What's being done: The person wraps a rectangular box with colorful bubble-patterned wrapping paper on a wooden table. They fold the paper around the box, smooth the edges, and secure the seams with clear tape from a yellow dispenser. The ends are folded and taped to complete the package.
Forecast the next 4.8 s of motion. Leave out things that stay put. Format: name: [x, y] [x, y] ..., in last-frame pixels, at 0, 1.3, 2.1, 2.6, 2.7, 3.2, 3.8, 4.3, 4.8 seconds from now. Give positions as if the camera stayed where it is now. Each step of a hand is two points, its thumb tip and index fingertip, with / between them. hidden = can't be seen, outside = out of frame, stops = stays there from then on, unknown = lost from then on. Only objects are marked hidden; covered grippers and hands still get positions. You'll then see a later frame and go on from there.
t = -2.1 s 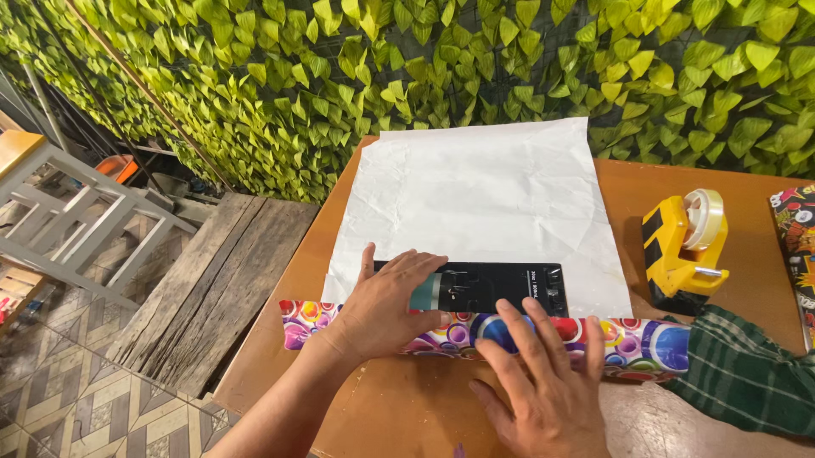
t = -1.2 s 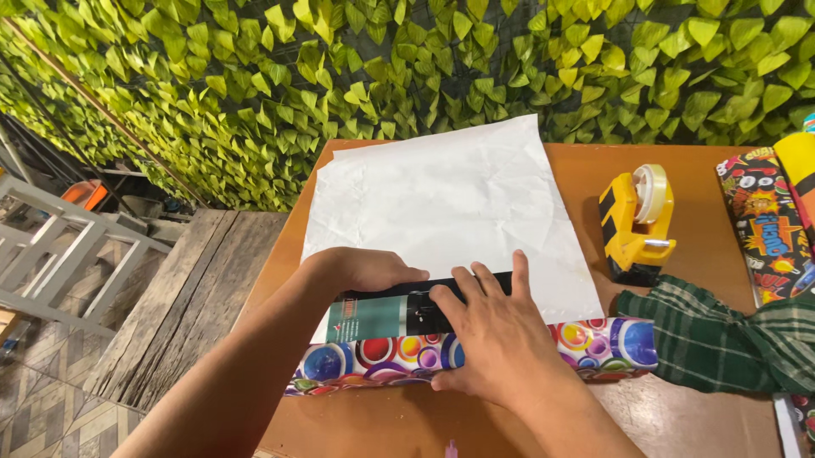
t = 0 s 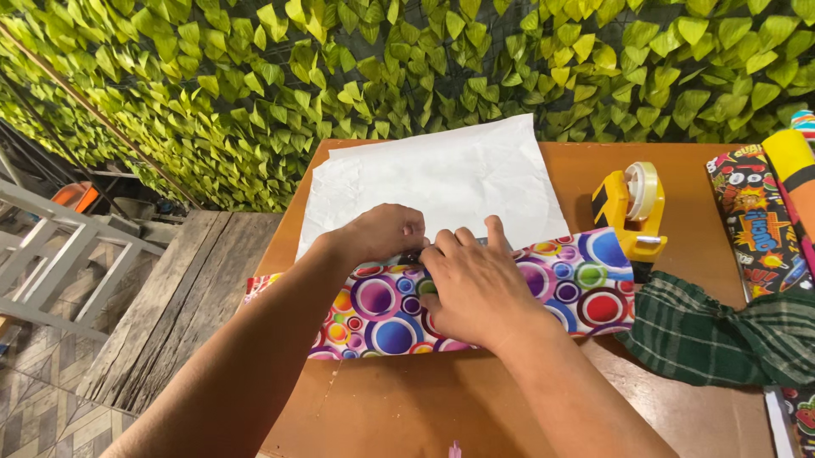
bubble-patterned wrapping paper: [433, 261] [434, 257] [444, 256] [448, 256] stops
left hand: [423, 243]/[417, 239] [424, 277]/[411, 237] stops
right hand: [434, 300]/[433, 263] [558, 229]/[583, 185] [582, 216]/[569, 221] [603, 233]/[588, 199] [607, 230]/[582, 202] [590, 221]/[573, 223] [542, 239]/[543, 229] [564, 221]/[565, 223] [440, 283]/[425, 244]

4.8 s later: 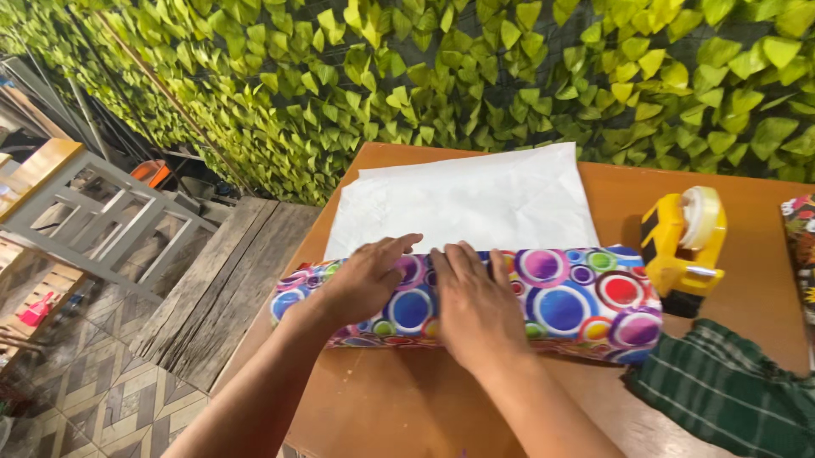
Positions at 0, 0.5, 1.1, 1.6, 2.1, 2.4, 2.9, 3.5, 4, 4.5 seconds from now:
bubble-patterned wrapping paper: [465, 267] [448, 270] [448, 269] [440, 271] [455, 272] [457, 279] [461, 293] [463, 287] [464, 287] [451, 285]
left hand: [403, 271]/[410, 239] [304, 259]/[319, 260] [310, 270]/[317, 264] [306, 249]/[316, 224] [414, 265]/[411, 280] [415, 270]/[402, 281] [407, 283]/[418, 277] [425, 257]/[428, 260] [427, 251]/[427, 251] [445, 251]/[434, 263]
right hand: [449, 289]/[439, 249] [436, 293]/[433, 254] [437, 288]/[434, 251] [435, 292]/[434, 255] [432, 370]/[424, 257] [443, 360]/[423, 262] [441, 371]/[433, 285] [438, 293]/[441, 263] [439, 360]/[443, 255] [478, 278]/[465, 258]

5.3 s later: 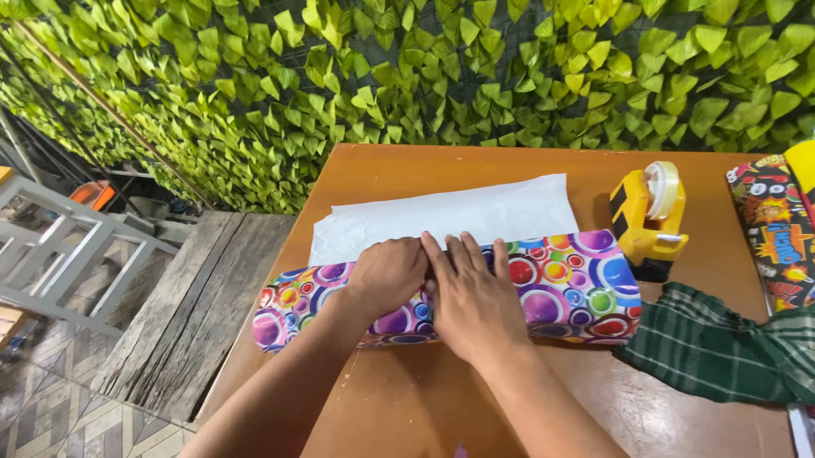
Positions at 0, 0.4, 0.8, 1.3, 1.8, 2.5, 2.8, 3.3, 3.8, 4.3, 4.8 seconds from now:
bubble-patterned wrapping paper: [446, 280] [447, 287] [443, 285] [446, 285] [442, 286] [444, 291] [445, 287] [446, 331] [458, 310] [463, 286] [461, 295]
left hand: [419, 255]/[410, 265] [385, 250]/[383, 251] [316, 243]/[326, 258] [300, 281]/[307, 274] [295, 307]/[302, 289] [369, 228]/[387, 227] [422, 242]/[395, 260] [431, 276]/[417, 281] [437, 259]/[422, 256] [405, 245]/[406, 231] [401, 248]/[392, 257]
right hand: [432, 283]/[433, 235] [425, 287]/[439, 250] [421, 290]/[439, 256] [420, 287]/[437, 254] [423, 286]/[441, 251] [406, 348]/[438, 247] [448, 355]/[437, 253] [451, 382]/[437, 277] [449, 322]/[453, 259] [441, 273]/[448, 240] [442, 288]/[451, 232]

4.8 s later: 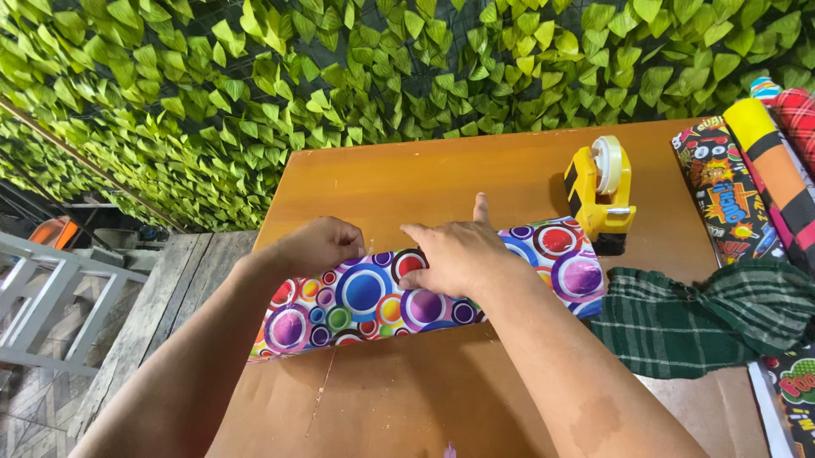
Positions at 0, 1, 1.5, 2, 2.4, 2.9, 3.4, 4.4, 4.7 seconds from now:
bubble-patterned wrapping paper: [427, 290] [408, 279] [410, 280] [419, 284] [418, 283] [413, 282] [407, 285] stops
left hand: [362, 251]/[355, 261] [375, 336]/[368, 282] [428, 319]/[423, 253] [336, 312]/[316, 260] [237, 259]/[245, 254] [228, 263]/[216, 246] [434, 331]/[439, 246] [448, 311]/[452, 252] [452, 313]/[463, 255]
right hand: [405, 286]/[409, 229] [434, 319]/[437, 259] [443, 314]/[441, 250] [444, 314]/[444, 244] [441, 312]/[441, 243] [444, 313]/[445, 246] [465, 305]/[455, 257] [477, 300]/[471, 269] [487, 295]/[481, 272]

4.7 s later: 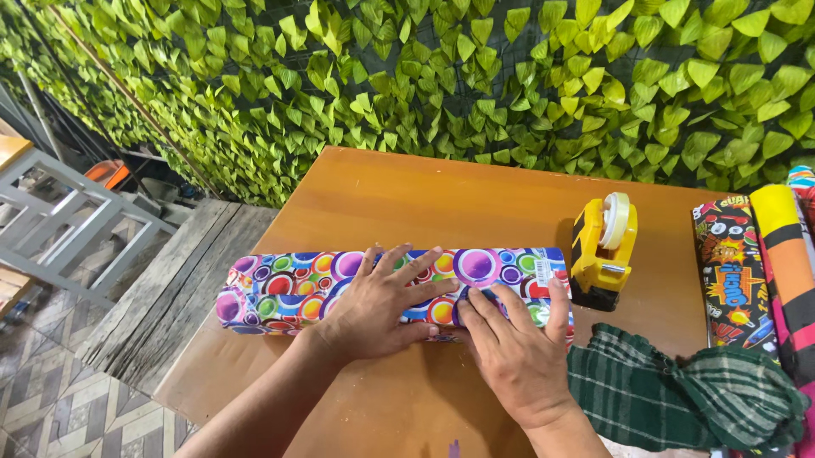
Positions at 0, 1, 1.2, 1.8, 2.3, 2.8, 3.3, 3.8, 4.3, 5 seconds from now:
bubble-patterned wrapping paper: [395, 293] [390, 282] [388, 279] stops
piece of clear tape: hidden hidden [616, 247] [611, 275] [609, 276] [604, 284] [540, 275] [427, 249] [435, 256] [435, 258]
left hand: [433, 334]/[456, 281] [429, 310]/[449, 263] [428, 310]/[448, 262] [427, 308]/[445, 260] [430, 308]/[445, 260] [427, 307]/[444, 260] [425, 279]/[442, 260] [416, 254]/[433, 254] [416, 261]/[418, 265] [416, 263]/[420, 273]
right hand: [469, 324]/[468, 302] [616, 257]/[615, 265] [618, 247]/[617, 254] [614, 281]/[609, 287] [606, 279]/[604, 288] [605, 296]/[608, 306] [564, 291]/[543, 278] [455, 268]/[431, 243] [462, 266]/[464, 230] [452, 276]/[447, 266]

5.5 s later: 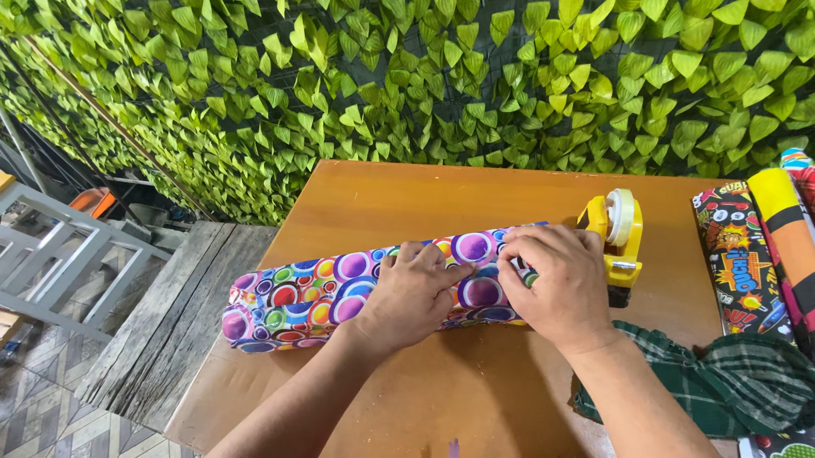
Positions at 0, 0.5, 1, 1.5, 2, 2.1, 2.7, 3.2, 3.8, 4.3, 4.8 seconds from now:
bubble-patterned wrapping paper: [397, 289] [400, 290] [397, 290] [397, 290] [395, 290] [395, 291] [396, 291] [398, 290] [404, 298] [400, 313] [426, 309]
piece of clear tape: [479, 268] [480, 270] [470, 271] [462, 268] [464, 271] [465, 271] [468, 271] [471, 271] hidden hidden hidden
left hand: [445, 296]/[471, 270] [447, 296]/[475, 264] [446, 298]/[464, 265] [440, 297]/[464, 254] [446, 297]/[460, 278] [446, 297]/[460, 279] [447, 297]/[466, 273] [445, 300]/[465, 270] [405, 288]/[417, 258] [406, 304]/[417, 257] [511, 249]/[509, 227]
right hand: [501, 260]/[509, 260] [487, 304]/[489, 297] [484, 277]/[490, 273] [482, 284]/[480, 278] [478, 293]/[479, 290] [479, 294]/[480, 292] [477, 312]/[475, 272] [473, 319]/[471, 288] [504, 286]/[477, 257] [483, 297]/[458, 253] [682, 251]/[678, 249]

